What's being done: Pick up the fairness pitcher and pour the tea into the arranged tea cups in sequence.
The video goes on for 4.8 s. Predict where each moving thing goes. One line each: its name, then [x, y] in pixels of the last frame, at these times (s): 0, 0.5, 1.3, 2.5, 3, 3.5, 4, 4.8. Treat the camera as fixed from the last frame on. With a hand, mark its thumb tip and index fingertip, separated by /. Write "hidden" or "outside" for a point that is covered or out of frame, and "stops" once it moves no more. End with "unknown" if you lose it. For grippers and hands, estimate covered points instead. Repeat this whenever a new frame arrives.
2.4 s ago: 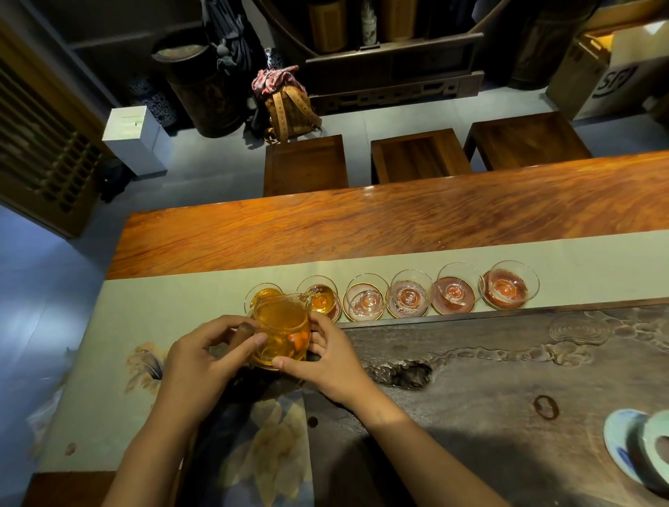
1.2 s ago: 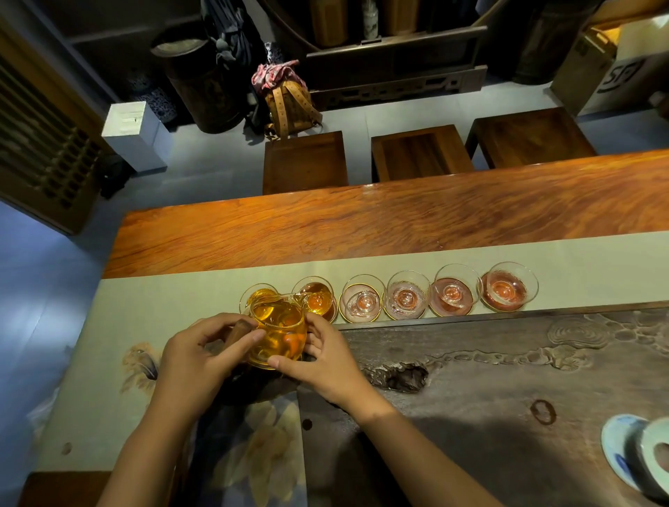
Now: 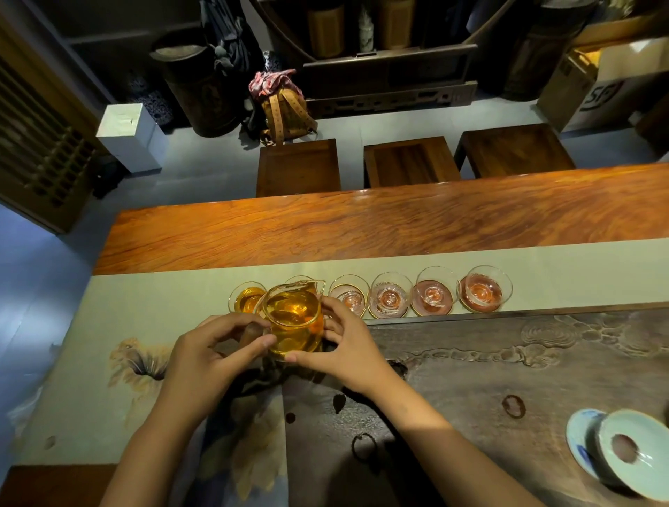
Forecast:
glass fairness pitcher: [292, 320] [313, 328] [315, 325] [317, 321] [314, 323] [312, 322] [312, 324] [354, 312]
left hand: [269, 346]/[273, 319] [296, 340]/[298, 322] [303, 329]/[307, 308] [309, 320]/[309, 304] [307, 317]/[308, 304] [305, 318]/[304, 302] [302, 320]/[302, 306] [343, 318]/[342, 300]
right hand: [286, 360]/[314, 297] [309, 365]/[331, 315] [310, 359]/[333, 314] [309, 350]/[326, 311] [308, 351]/[324, 313] [306, 352]/[322, 314] [307, 355]/[323, 317] [341, 347]/[361, 299]

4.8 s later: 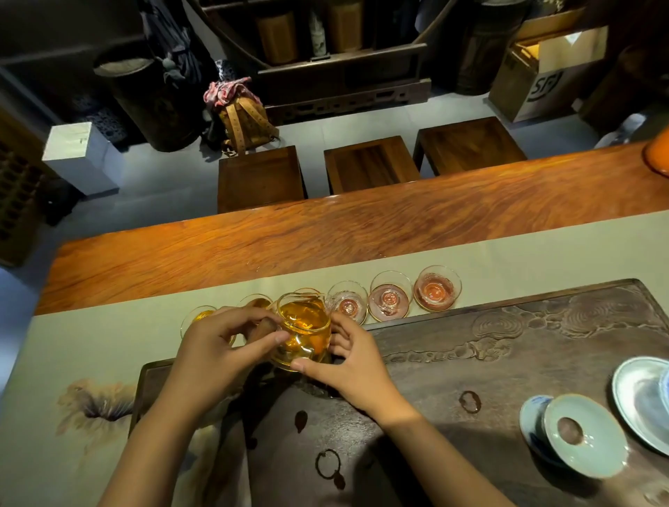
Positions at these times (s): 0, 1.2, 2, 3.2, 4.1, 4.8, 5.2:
glass fairness pitcher: [301, 329] [314, 328] [311, 328] [311, 328] [308, 330] [344, 307] [366, 303]
left hand: [283, 340]/[283, 320] [306, 318]/[306, 303] [307, 315]/[306, 301] [309, 315]/[307, 301] [309, 317]/[306, 304] [329, 314]/[330, 296] [365, 297]/[364, 283]
right hand: [290, 367]/[315, 313] [305, 353]/[319, 316] [306, 351]/[320, 320] [307, 355]/[320, 322] [302, 356]/[315, 321] [332, 343]/[352, 294] [355, 332]/[370, 294]

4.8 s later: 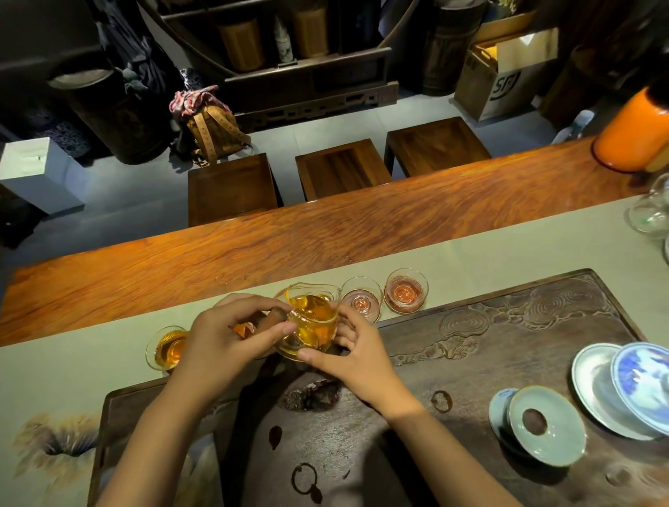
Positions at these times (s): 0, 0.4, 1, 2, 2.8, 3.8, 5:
glass fairness pitcher: [308, 319] [330, 314] [330, 315] [332, 313] [335, 310] stops
left hand: [290, 329]/[292, 310] [324, 309]/[325, 294] [335, 303]/[332, 294] [343, 291]/[337, 287] [348, 284]/[340, 283] [353, 277]/[344, 279] [341, 287]/[340, 281]
right hand: [298, 356]/[320, 304] [321, 343]/[337, 302] [324, 342]/[337, 310] [326, 334]/[339, 312] [331, 326]/[337, 311] [331, 323]/[338, 309] [327, 332]/[344, 308]

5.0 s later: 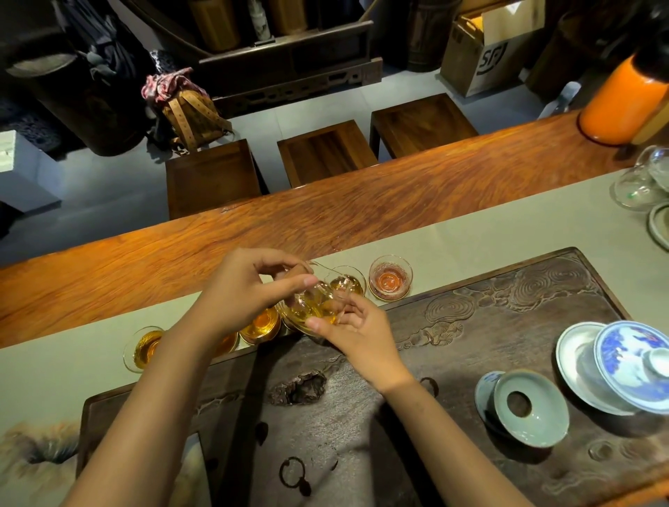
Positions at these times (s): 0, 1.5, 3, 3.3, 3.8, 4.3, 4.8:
glass fairness pitcher: [314, 301] [360, 282] [374, 266] [373, 265] [377, 262] [368, 266] [370, 266]
left hand: [316, 281]/[317, 274] [385, 244]/[377, 244] [409, 232]/[399, 229] [411, 232]/[401, 232] [421, 230]/[412, 231] [408, 235]/[398, 236] [396, 247]/[390, 243]
right hand: [308, 326]/[326, 300] [354, 292]/[365, 283] [374, 274]/[365, 276] [374, 273]/[366, 277] [378, 271]/[364, 276] [365, 276]/[356, 280] [355, 287]/[369, 270]

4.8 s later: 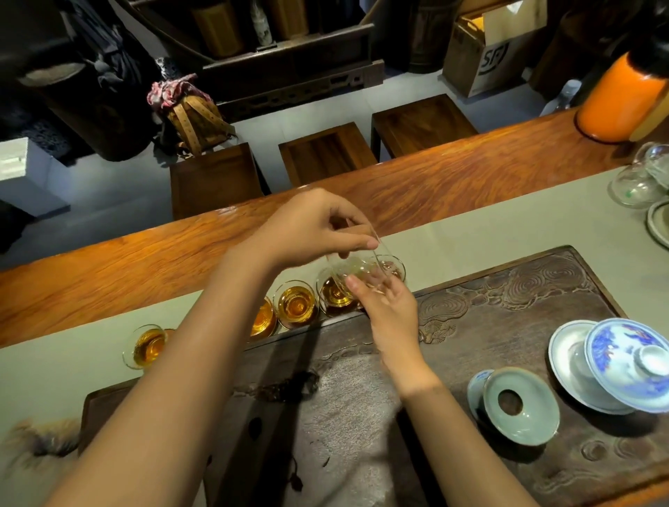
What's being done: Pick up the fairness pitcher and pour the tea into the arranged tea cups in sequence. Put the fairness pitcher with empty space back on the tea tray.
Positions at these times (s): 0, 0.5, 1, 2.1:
glass fairness pitcher: [358, 263] [267, 316] [70, 490] outside
left hand: [380, 244]/[375, 240] [239, 352]/[236, 333] outside outside
right hand: [344, 285]/[360, 269] [264, 356]/[295, 276] outside/[79, 426] outside/[87, 501]

